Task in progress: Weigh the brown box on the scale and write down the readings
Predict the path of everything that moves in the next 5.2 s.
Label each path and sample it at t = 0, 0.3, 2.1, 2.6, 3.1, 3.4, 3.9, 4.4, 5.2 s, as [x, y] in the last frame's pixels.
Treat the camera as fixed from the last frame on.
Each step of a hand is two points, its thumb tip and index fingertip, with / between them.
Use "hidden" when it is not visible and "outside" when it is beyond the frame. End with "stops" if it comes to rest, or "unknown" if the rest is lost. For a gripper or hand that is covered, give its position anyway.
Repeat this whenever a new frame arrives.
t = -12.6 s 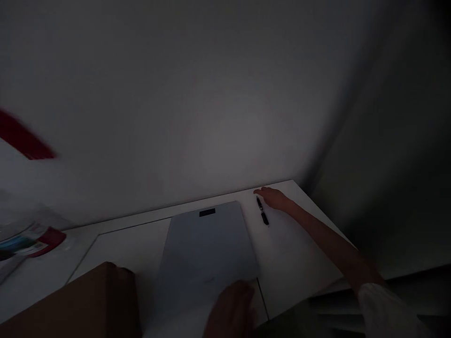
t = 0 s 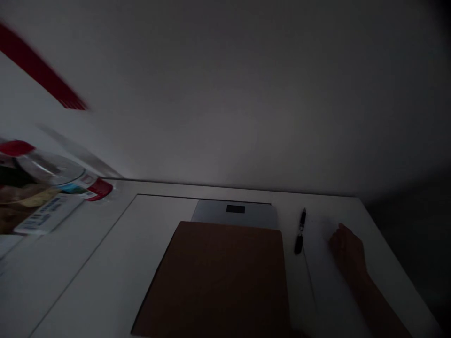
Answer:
brown cardboard box: [218, 280] [218, 280] hidden hidden [127, 247] stops
black pen: [300, 232] [300, 232] [300, 232] [300, 232] [300, 232] [297, 231] [306, 233] [339, 226] [336, 223]

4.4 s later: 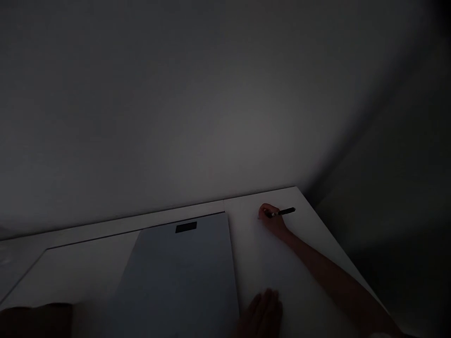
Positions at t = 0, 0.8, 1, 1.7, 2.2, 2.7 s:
black pen: [279, 213] [277, 212] [276, 212] [278, 212] [261, 236] [281, 240]
right hand: [259, 211]/[262, 217] [259, 213]/[266, 218] [259, 213]/[267, 218] [260, 212]/[267, 217] [255, 219]/[248, 217] [280, 221]/[268, 220]

